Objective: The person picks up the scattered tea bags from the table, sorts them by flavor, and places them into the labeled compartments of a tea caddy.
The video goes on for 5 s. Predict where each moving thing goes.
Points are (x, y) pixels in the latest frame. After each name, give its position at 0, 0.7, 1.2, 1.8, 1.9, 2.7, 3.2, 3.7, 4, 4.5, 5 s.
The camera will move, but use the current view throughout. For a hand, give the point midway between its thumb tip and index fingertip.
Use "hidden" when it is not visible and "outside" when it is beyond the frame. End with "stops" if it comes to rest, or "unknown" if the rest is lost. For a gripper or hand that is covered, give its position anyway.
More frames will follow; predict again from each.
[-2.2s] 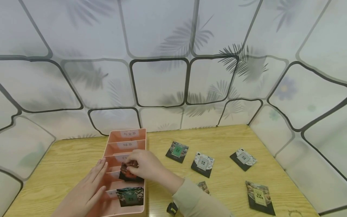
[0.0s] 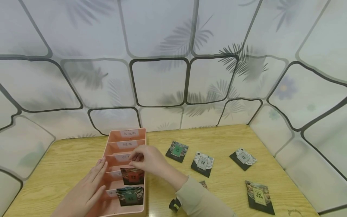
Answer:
right hand: (130, 162) (142, 147) (160, 138) (189, 138) (192, 140) (207, 152) (210, 155) (207, 158) (206, 160) (207, 161) (208, 158)

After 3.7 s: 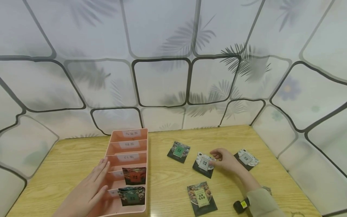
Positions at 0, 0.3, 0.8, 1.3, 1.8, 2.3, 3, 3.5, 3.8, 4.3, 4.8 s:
white and black tea bag: (204, 165) (204, 164) (204, 163) (204, 162) (204, 159) (202, 156) (192, 148) (180, 145) (171, 143) (157, 145) (144, 150)
right hand: (209, 158) (208, 160) (208, 162) (210, 159) (210, 154) (208, 149) (197, 141) (184, 137) (176, 136) (162, 137) (148, 141)

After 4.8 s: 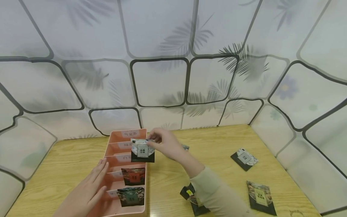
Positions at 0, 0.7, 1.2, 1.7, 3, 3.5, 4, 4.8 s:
white and black tea bag: (143, 151) (134, 155) (135, 155) (135, 159) stops
right hand: (147, 142) (138, 145) (138, 147) (138, 154) (141, 145) (162, 127) (194, 117) (237, 118)

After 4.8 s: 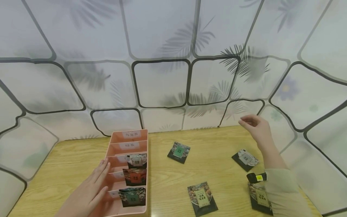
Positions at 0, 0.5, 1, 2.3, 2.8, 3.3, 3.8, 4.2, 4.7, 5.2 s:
white and black tea bag: (245, 160) (245, 160) (245, 160) (243, 159) (243, 159) (244, 159) (244, 160) (243, 155) (237, 147) (217, 137)
right hand: (239, 119) (255, 128) (258, 141) (251, 156) (251, 158) (252, 158) (253, 156) (253, 151) (244, 142) (223, 130)

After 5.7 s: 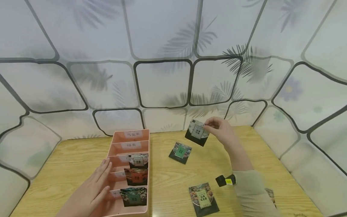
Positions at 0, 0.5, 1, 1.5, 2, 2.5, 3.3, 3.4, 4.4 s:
white and black tea bag: (197, 133) (176, 135) (158, 142) (145, 147) (133, 153) (131, 158) (135, 160) stops
right hand: (203, 126) (182, 128) (163, 134) (150, 140) (138, 146) (135, 152) (138, 153) stops

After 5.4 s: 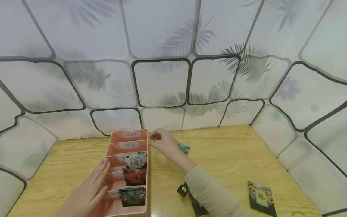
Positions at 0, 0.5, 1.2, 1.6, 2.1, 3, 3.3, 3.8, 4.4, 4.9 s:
green and black tea bag: (184, 149) (184, 149) (184, 149) (184, 149) (178, 152) (178, 150) (179, 151) (180, 148) (181, 145) (178, 141)
right hand: (149, 140) (165, 134) (180, 137) (183, 141) (183, 145) (182, 149) (182, 149) (183, 146) (185, 141) (180, 137)

